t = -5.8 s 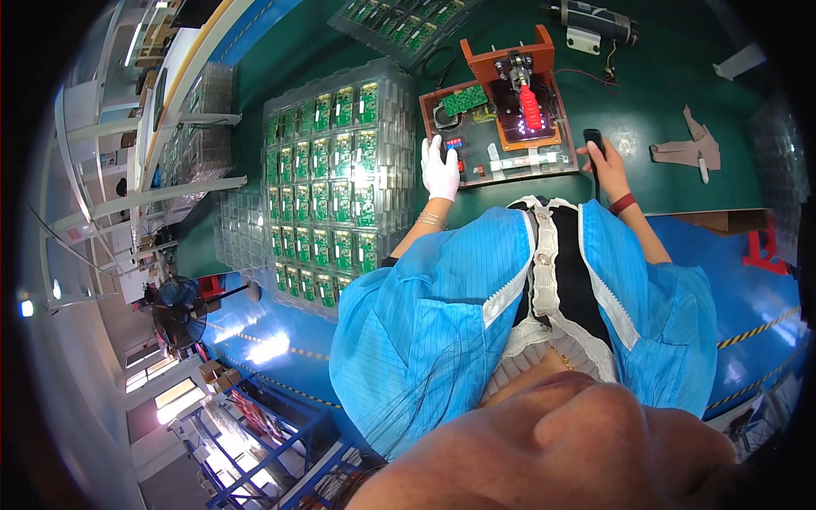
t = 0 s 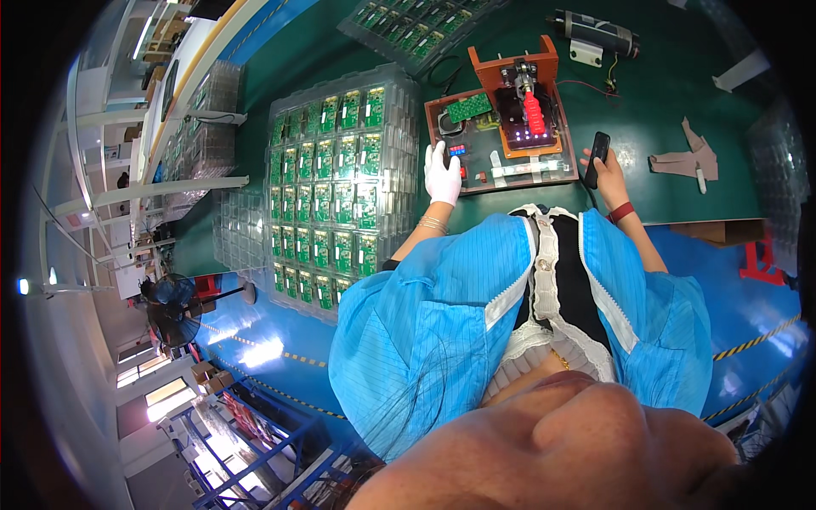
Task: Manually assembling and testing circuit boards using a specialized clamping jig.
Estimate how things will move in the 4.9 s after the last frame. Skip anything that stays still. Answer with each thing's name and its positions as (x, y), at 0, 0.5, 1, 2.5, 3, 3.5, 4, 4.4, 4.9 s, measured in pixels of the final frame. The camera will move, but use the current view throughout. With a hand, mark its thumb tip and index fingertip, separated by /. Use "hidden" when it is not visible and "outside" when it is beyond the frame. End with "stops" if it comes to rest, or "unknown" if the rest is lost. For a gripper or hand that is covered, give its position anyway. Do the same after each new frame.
black handheld controller: (597, 159) (597, 160) (606, 162) (543, 187) stops
right hand: (597, 160)/(596, 144) (597, 159)/(596, 145) (606, 150)/(595, 139) (544, 194)/(543, 177) (543, 194)/(543, 177) (545, 194)/(546, 177) (547, 196)/(551, 178) (544, 194)/(548, 172) (545, 191)/(548, 168)

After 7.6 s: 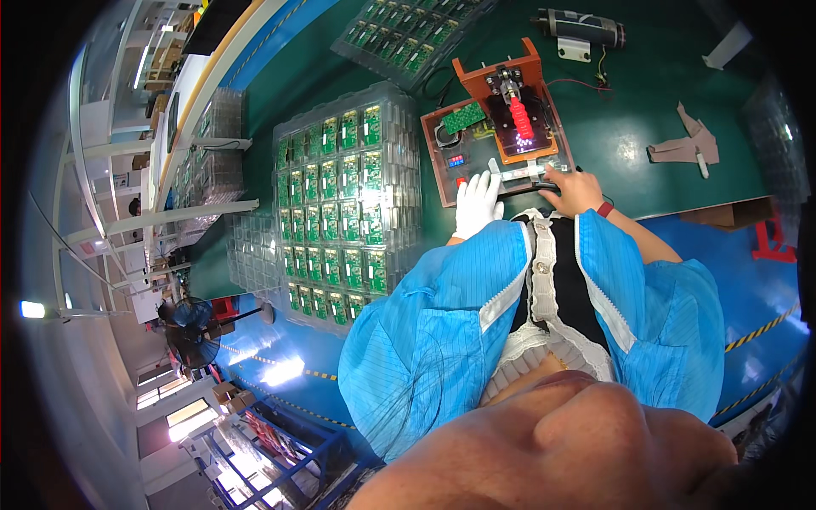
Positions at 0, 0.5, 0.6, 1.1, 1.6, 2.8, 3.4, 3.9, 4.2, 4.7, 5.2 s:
black handheld controller: (548, 186) (548, 186) (551, 184) (586, 168) (583, 174) (572, 180) (570, 181) (565, 183) stops
right hand: (547, 191)/(550, 172) (546, 191)/(550, 174) (549, 190)/(552, 173) (584, 149)/(571, 152) (590, 148)/(569, 156) (573, 155)/(561, 173) (571, 156)/(559, 176) (566, 163)/(554, 171) (560, 173)/(552, 168) unknown

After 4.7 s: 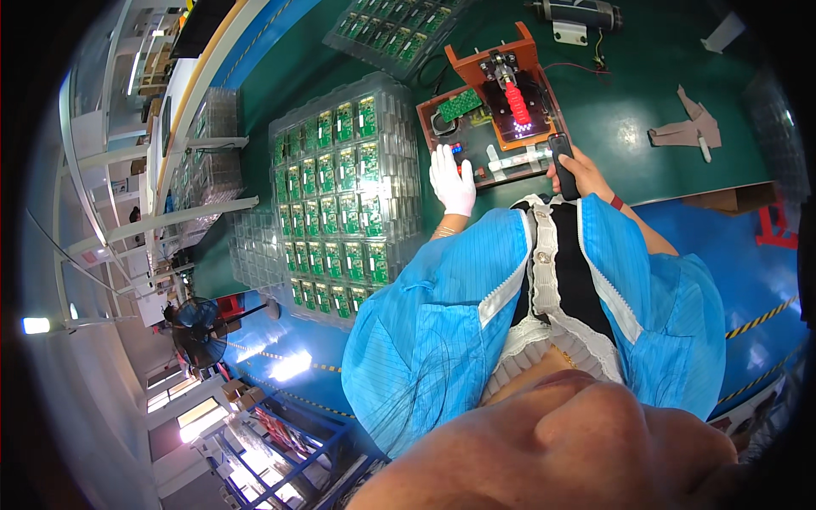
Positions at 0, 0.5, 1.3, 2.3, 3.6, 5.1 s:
black handheld controller: (562, 167) (563, 166) (569, 167) (589, 148) (575, 147) (579, 162)

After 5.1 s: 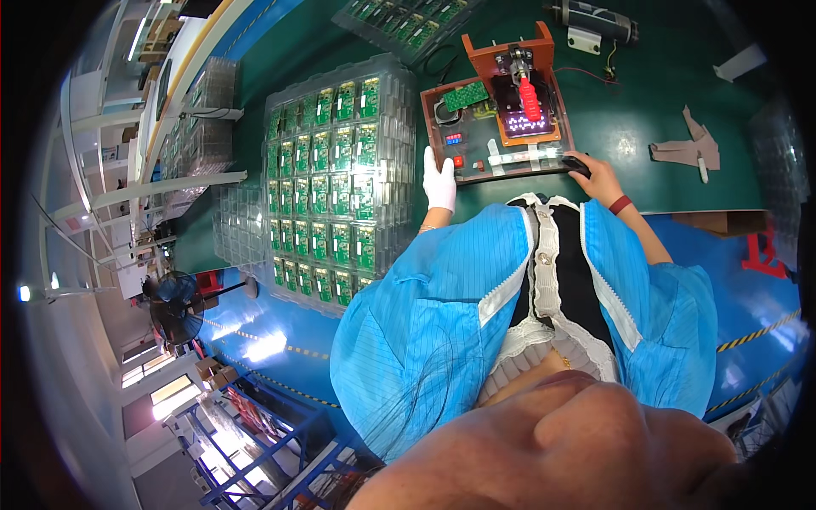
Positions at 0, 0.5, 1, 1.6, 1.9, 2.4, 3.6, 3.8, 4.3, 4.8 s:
black handheld controller: (578, 166) (591, 119) (534, 20) outside outside outside outside outside outside outside
red-handled toggle clamp lever: (529, 101) (529, 101) (507, 27) (497, 11) (495, 11) (491, 13) (504, 10) (511, 12) (516, 11) (533, 18)
green circuit board: (528, 127) (528, 127) (528, 127) (531, 130) (529, 131) (530, 130) (525, 136) (488, 156) (277, 128) (276, 124)
left hand: (449, 164)/(429, 151) (450, 165)/(430, 149) (448, 161)/(429, 149) (521, 150)/(521, 133) (522, 147)/(523, 135) (519, 149)/(523, 140) (509, 148)/(523, 135) (484, 165)/(498, 155) (288, 133)/(284, 122) (284, 130)/(282, 124)
right hand: (573, 175)/(570, 155) (568, 124)/(573, 100) (512, 40)/(515, 20) (486, 5)/outside (487, 3)/(487, 0) (487, 5)/(488, 6) (494, 1)/outside outside outside (519, 3)/outside

